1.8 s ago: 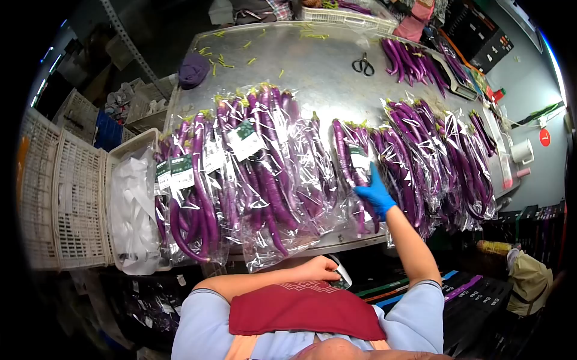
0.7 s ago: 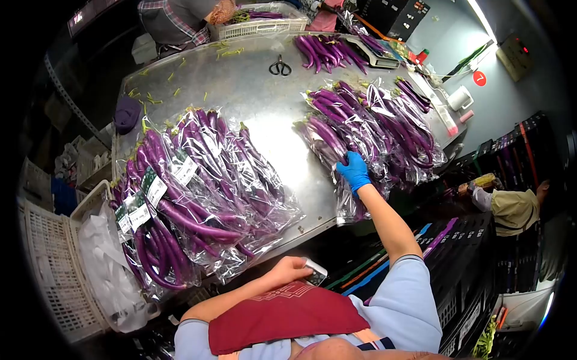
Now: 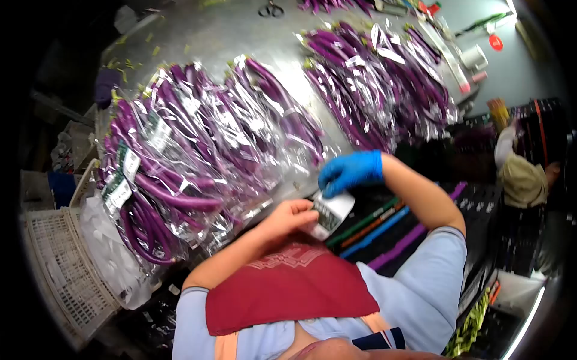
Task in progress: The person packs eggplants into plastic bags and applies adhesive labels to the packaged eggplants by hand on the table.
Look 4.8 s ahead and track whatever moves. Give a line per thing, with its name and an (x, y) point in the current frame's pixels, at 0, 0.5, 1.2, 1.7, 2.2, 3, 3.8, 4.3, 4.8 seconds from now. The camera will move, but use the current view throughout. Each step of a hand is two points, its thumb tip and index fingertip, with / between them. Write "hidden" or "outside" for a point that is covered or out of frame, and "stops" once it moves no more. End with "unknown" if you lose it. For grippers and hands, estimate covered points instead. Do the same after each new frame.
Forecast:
strip of adhesive labels: (330, 213) (311, 235) (316, 214) (312, 216) (309, 220) (306, 236) (323, 218) (328, 216) (312, 234)
bag of eggplants: (281, 108) (281, 108) (281, 108) (281, 108) (286, 109) (165, 147) stops
bag of eggplants: hidden hidden hidden hidden hidden hidden (282, 101) (287, 117) (287, 117)
green and white label: hidden hidden (319, 156) (272, 92) (284, 96) (149, 118) stops
left hand: (316, 216)/(323, 216) (308, 235)/(314, 234) (308, 229)/(312, 230) (309, 223)/(313, 224) (308, 226)/(300, 230) (301, 238)/(304, 238) (321, 217)/(325, 217) (313, 236)/(320, 234) (308, 230)/(313, 232)
right hand: (327, 198)/(326, 197) (311, 222)/(313, 214) (320, 139)/(318, 137) (286, 87)/(286, 86) (298, 118)/(300, 102) (260, 100)/(260, 77) (280, 149)/(283, 136) (337, 196)/(335, 190) (312, 225)/(310, 218)

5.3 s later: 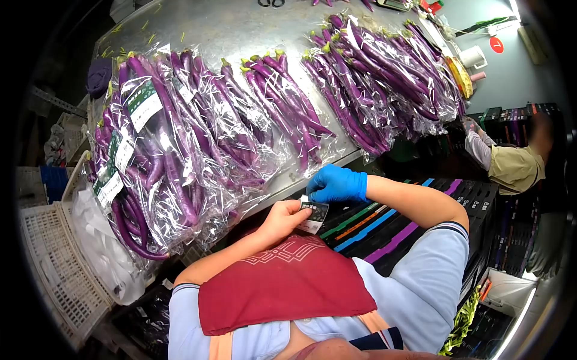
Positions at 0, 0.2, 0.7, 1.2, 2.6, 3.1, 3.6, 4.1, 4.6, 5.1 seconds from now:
strip of adhesive labels: (313, 215) (313, 204) (316, 208) (316, 209) (307, 218) (312, 203) (318, 198) (314, 205) (317, 211) (329, 231)
bag of eggplants: (286, 106) (286, 106) (286, 106) (282, 104) (269, 105) (273, 92) stops
bag of eggplants: hidden hidden hidden hidden (282, 69) (320, 79) (317, 79) (325, 61) (255, 107) (255, 107)
green and white label: hidden (322, 162) (273, 62) (277, 84) hidden (267, 74) stops
left hand: (310, 212)/(314, 213) (312, 210)/(318, 212) (313, 215)/(317, 215) (314, 214)/(316, 216) (304, 220)/(309, 218) (309, 205)/(313, 205) (316, 199)/(319, 199) (311, 205)/(316, 205) (315, 209)/(323, 204) (315, 239)/(321, 237)
right hand: (313, 199)/(310, 194) (320, 151)/(316, 150) (287, 74)/(289, 75) (288, 111)/(293, 87) (286, 73)/(297, 58) (279, 100)/(289, 77) (311, 77)/(321, 59) (321, 58)/(326, 41) (291, 178)/(280, 168) (331, 216)/(330, 213)

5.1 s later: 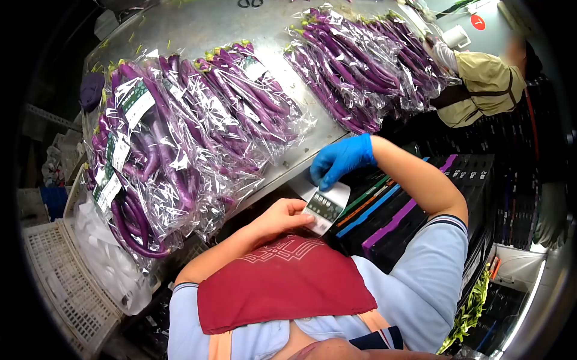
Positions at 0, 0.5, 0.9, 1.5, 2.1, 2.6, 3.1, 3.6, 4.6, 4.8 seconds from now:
strip of adhesive labels: (325, 208) (303, 209) (305, 201) (311, 183) (311, 183) (313, 190) (313, 200) (322, 191) (305, 198) (299, 184)
bag of eggplants: hidden hidden hidden hidden (346, 31) (351, 43) (221, 93) (231, 94) stops
green and white label: hidden hidden hidden (290, 74) (232, 79) (232, 79) hidden hidden hidden hidden
left hand: (312, 217)/(318, 216) (301, 203)/(304, 203) (301, 194)/(304, 196) (306, 192)/(309, 194) (306, 184)/(307, 187) (309, 193)/(311, 194) (310, 197)/(315, 197) (307, 210)/(314, 207) (300, 194)/(307, 194) (293, 184)/(298, 185)
right hand: (324, 191)/(324, 189) (301, 205)/(301, 197) (300, 190)/(297, 188) (282, 37)/(282, 37) (265, 91)/(263, 88) (354, 42)/(360, 38) (221, 107)/(221, 81) (321, 164)/(318, 161) (301, 111)/(300, 115) (290, 162)/(289, 152)

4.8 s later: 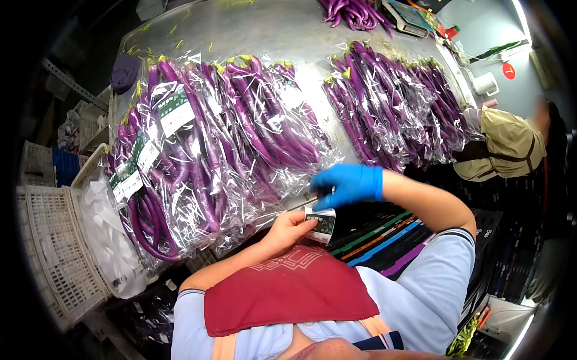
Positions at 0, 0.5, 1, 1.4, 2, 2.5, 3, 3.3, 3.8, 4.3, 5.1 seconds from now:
strip of adhesive labels: (320, 224) (329, 210) (326, 223) (330, 225) (330, 234) (324, 245) (339, 249) (336, 237) (323, 250) (326, 243) (327, 230)
bag of eggplants: hidden hidden hidden (380, 103) (373, 86) (263, 119) (274, 129) (274, 129) (274, 129) (274, 129) (250, 129)
green and white label: hidden (315, 110) (258, 104) (259, 101) (259, 101) hidden hidden hidden hidden hidden hidden
green and white label: hidden hidden hidden hidden hidden hidden hidden hidden hidden (299, 42) (234, 106)
left hand: (314, 223)/(318, 224) (321, 227)/(325, 228) (321, 225)/(325, 225) (326, 228)/(328, 228) (326, 235)/(330, 235) (321, 248)/(324, 247) (323, 251)/(331, 248) (323, 250)/(328, 247) (322, 243)/(325, 243) (319, 244)/(323, 243) (321, 231)/(323, 230)
right hand: (318, 206)/(317, 194) (324, 90)/(324, 89) (272, 130)/(267, 124) (366, 125)/(382, 111) (398, 105)/(398, 86) (266, 167)/(257, 150) (335, 228)/(333, 226) (341, 203)/(341, 188) (328, 235)/(328, 229) (316, 25)/(321, 29) (258, 110)/(254, 90)

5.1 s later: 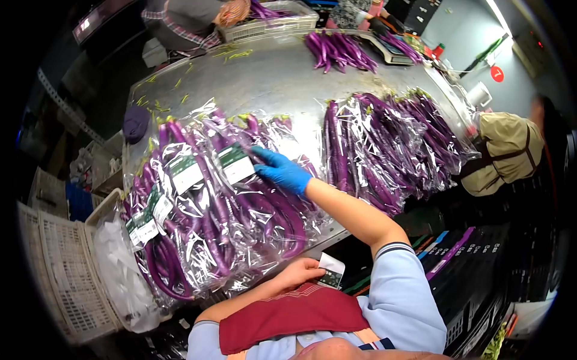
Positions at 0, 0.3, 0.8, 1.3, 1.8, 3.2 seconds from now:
strip of adhesive labels: (330, 271) (329, 268) (335, 271) (338, 291) (329, 290) (334, 279)
bag of eggplants: (343, 148) (343, 149) (318, 140) (247, 180) stops
left hand: (324, 272)/(327, 271) (323, 268)/(326, 269) (330, 272)/(333, 272) (327, 291)/(332, 288) (322, 290)/(327, 288) (328, 276)/(333, 274)
right hand: (257, 169)/(252, 150) (329, 150)/(348, 132) (320, 126)/(319, 110) (330, 280)/(322, 269) (332, 274)/(331, 265) (337, 264)/(335, 264)

